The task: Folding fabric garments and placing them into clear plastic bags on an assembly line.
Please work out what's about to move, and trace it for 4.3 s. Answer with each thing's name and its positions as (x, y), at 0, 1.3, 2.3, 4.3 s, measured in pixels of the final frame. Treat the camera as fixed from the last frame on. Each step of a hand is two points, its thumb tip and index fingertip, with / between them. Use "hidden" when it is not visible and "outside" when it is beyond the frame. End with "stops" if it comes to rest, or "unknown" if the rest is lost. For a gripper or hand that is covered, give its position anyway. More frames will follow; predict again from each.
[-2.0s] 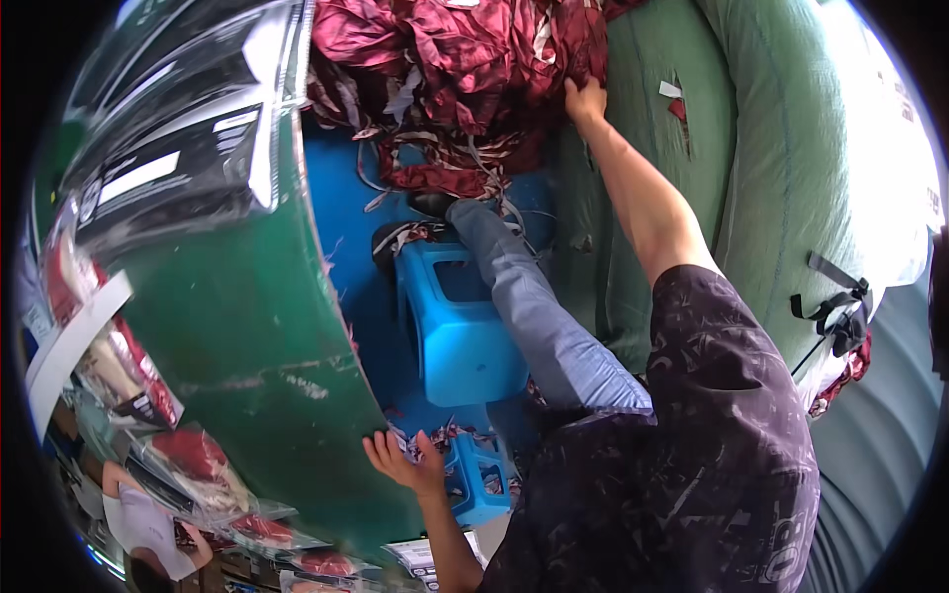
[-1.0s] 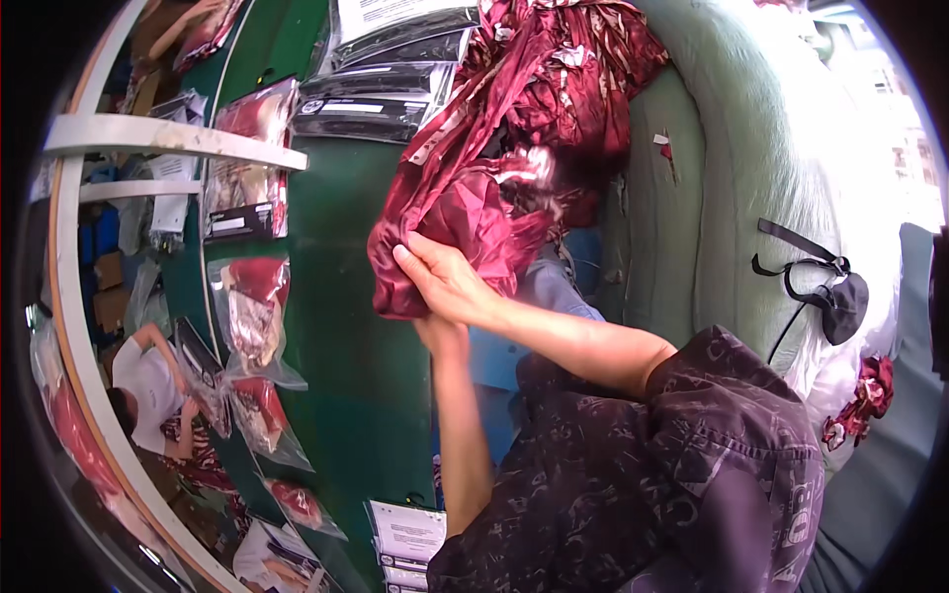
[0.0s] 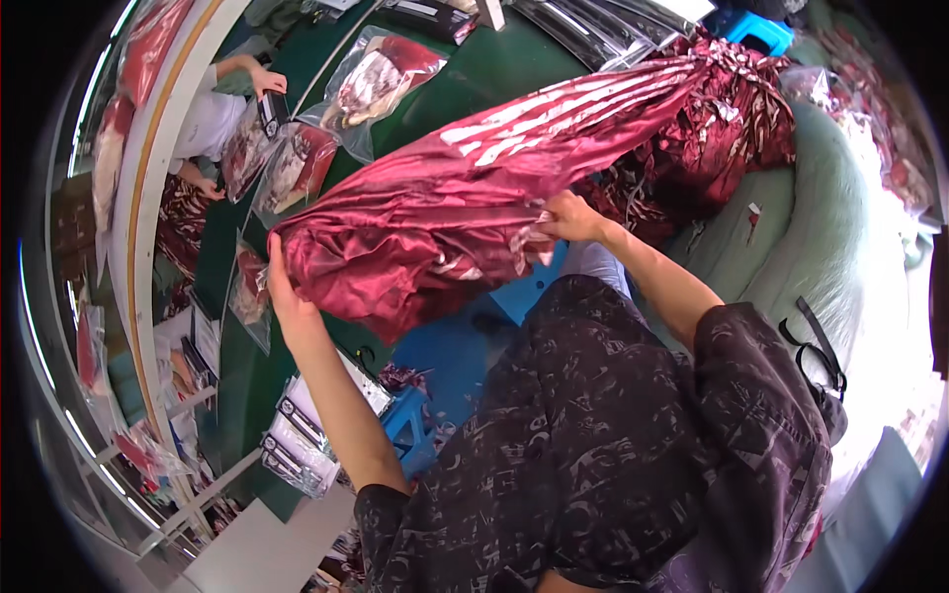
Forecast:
red and white striped satin garment: (452, 215) (471, 257) (462, 329) (431, 235)
left hand: (275, 241)/(291, 227) (437, 224)/(477, 190) (357, 487)/(338, 482) (447, 253)/(449, 232)
right hand: (542, 223)/(540, 206) (551, 153)/(502, 138) outside (446, 106)/(434, 127)

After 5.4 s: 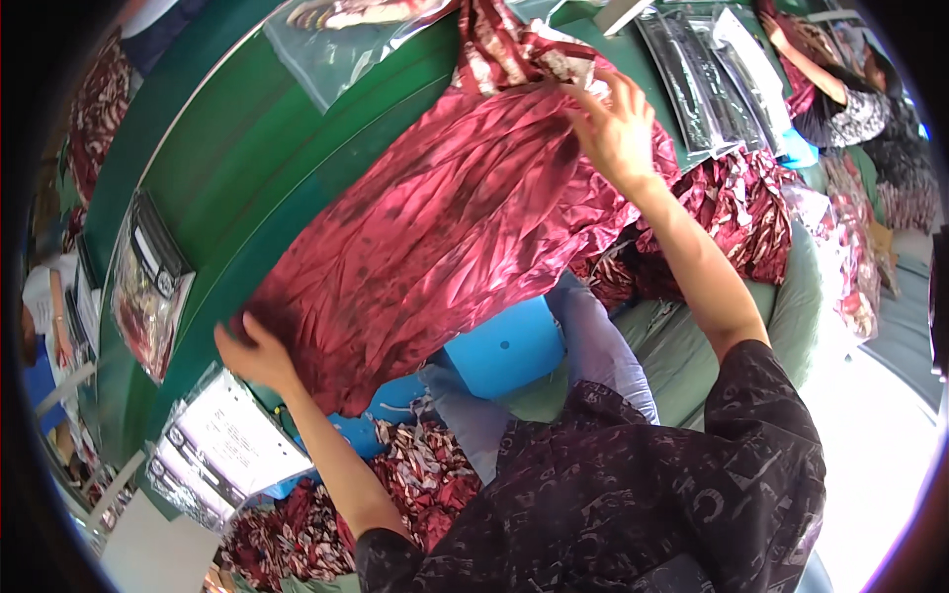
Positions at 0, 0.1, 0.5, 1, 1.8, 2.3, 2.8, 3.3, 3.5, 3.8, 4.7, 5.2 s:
red and white striped satin garment: (452, 230) (452, 224) (450, 214) (429, 216) (432, 237) (429, 238) (422, 240) (419, 273) (413, 276) (401, 250) (394, 219) (420, 234)
left hand: (245, 320)/(222, 323) (246, 334)/(229, 340) (227, 288)/(215, 286) (291, 311)/(273, 286) (231, 328)/(234, 311) (226, 260)/(232, 277) (167, 289)/(195, 294) (252, 391)/(260, 403) (254, 384)/(264, 390) (226, 311)/(232, 309) (207, 299)/(201, 282) (250, 331)/(245, 327)
right hand: (578, 114)/(572, 80) (557, 96)/(563, 68) (575, 107)/(599, 93) outside (460, 193)/(410, 134) (548, 88)/(533, 64) (576, 81)/(563, 64) (498, 148)/(489, 114) (466, 148)/(469, 121) (477, 82)/(486, 66) (526, 49)/(519, 41) (539, 86)/(532, 74)

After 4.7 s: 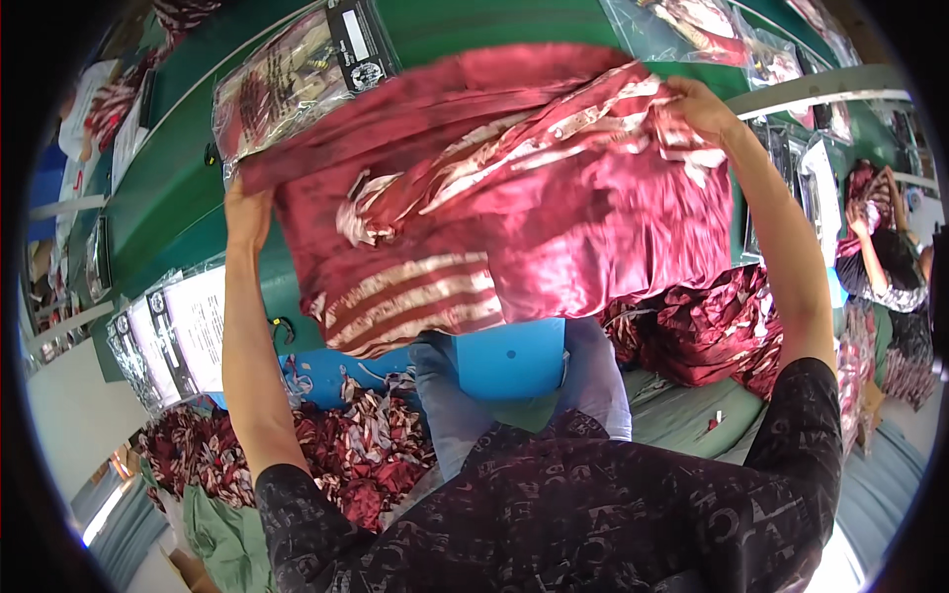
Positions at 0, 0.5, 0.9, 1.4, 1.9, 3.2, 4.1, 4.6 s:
red and white striped satin garment: (497, 200) (514, 224) (534, 218) (510, 228) (478, 221) (414, 231) (411, 225) (465, 210)
left hand: (276, 182)/(278, 164) (308, 233)/(306, 226) (414, 229)/(408, 203) (310, 261)/(291, 265) (258, 205)/(250, 216) (326, 302)/(333, 286) (324, 346)/(320, 325) (333, 274)/(325, 267)
right hand: (663, 116)/(660, 107) (657, 151)/(657, 139) (677, 130)/(671, 119) (657, 123)/(654, 98) (662, 131)/(669, 118) (328, 194)/(309, 167) (304, 185)/(283, 159) (472, 96)/(500, 65)

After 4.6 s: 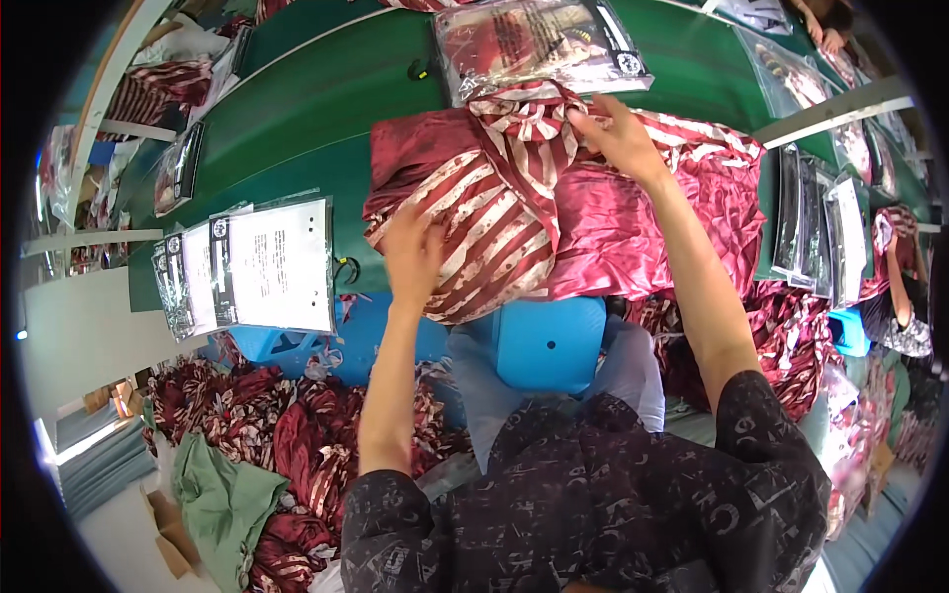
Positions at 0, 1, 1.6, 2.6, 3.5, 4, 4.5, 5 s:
red and white striped satin garment: (556, 200) (579, 211) (594, 205) (593, 229) (579, 207) (568, 210) (549, 217) (559, 218)
left hand: (439, 227)/(433, 220) (399, 215)/(379, 208) (427, 210)/(419, 202) (436, 231)/(424, 210) (399, 193)/(404, 195) (399, 240)/(388, 236) (395, 316)/(398, 313) (365, 292)/(354, 280)
right hand: (575, 117)/(595, 100) (751, 227)/(742, 219) (724, 202)/(728, 208) (685, 317)/(686, 312) (696, 243)/(709, 221) (699, 218)/(707, 216) (694, 293)/(685, 270) (692, 289)/(672, 271)

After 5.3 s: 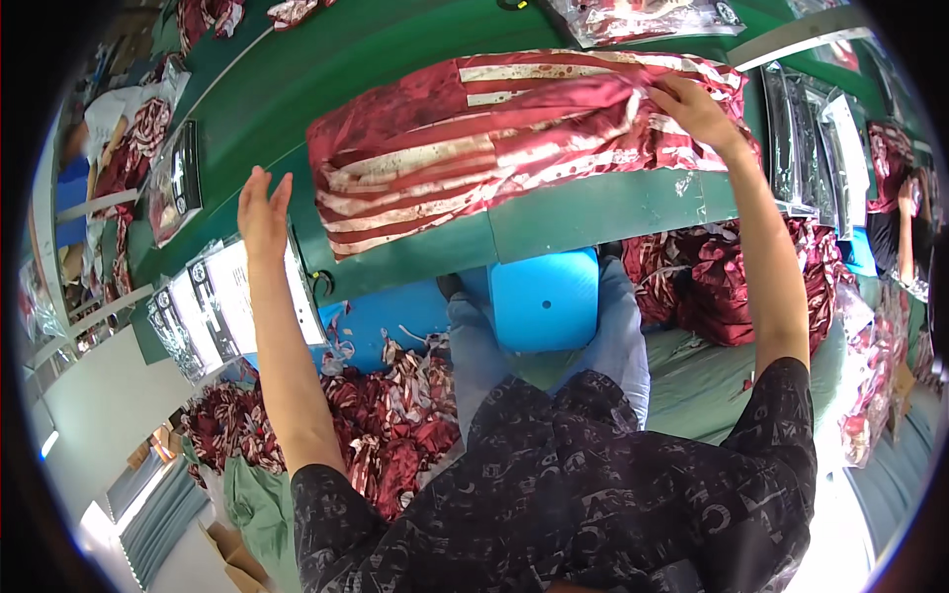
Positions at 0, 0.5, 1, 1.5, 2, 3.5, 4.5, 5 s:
red and white striped satin garment: (519, 141) (516, 138) (529, 137) (563, 172) (572, 171) (506, 180) (359, 240) (397, 217)
left hand: (256, 174)/(267, 172) (316, 176)/(312, 183) (330, 157)/(322, 169) (334, 198)/(323, 193) (501, 169)/(492, 157) (491, 180)/(478, 174) (345, 288)/(348, 276) (373, 284)/(379, 277)
right hand: (659, 108)/(652, 110) (617, 93)/(627, 80) (615, 102)/(626, 106) (624, 152)/(633, 152) (680, 188)/(694, 184) (725, 124)/(724, 126) (380, 166)/(365, 155) (416, 133)/(453, 128)

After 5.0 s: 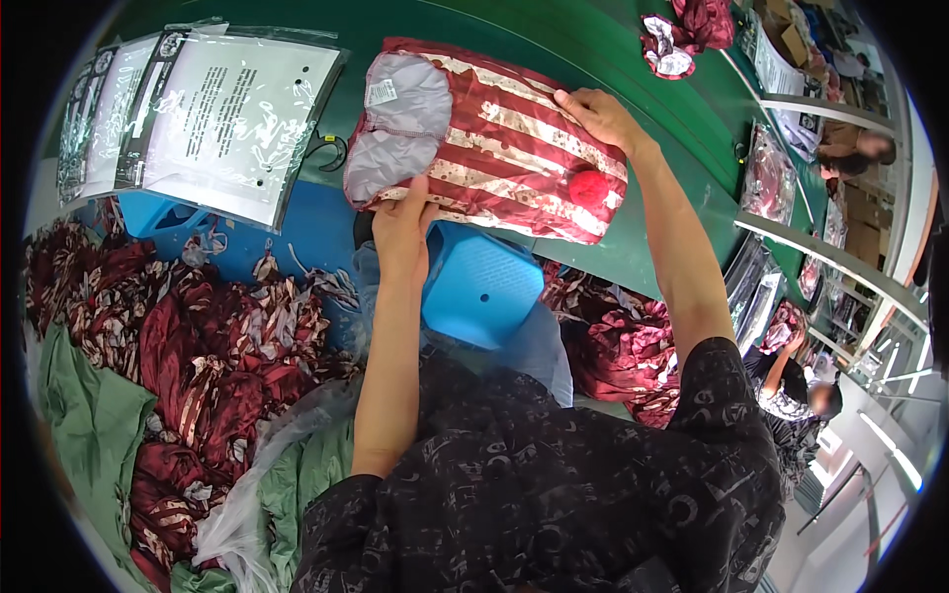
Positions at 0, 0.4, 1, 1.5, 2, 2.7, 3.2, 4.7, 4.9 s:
red and white striped satin garment: (489, 144) (480, 143) (470, 142) (464, 143) (498, 115) (507, 134) (522, 132) stops
clear bag with red and cream costume piece: hidden hidden hidden hidden hidden hidden hidden (614, 298) (593, 305)
left hand: (410, 187)/(409, 183) (401, 190)/(403, 185) (371, 193)/(362, 190) (389, 192)/(370, 175) (619, 379)/(620, 374) (483, 110)/(474, 85) (475, 146)/(473, 120) (490, 238)/(517, 236) (496, 290)/(510, 258)
right hand: (560, 96)/(574, 116) (567, 85)/(586, 91) (442, 75)/(459, 80) (444, 69)/(479, 78) (504, 220)/(498, 213) (520, 162)/(536, 136) unknown

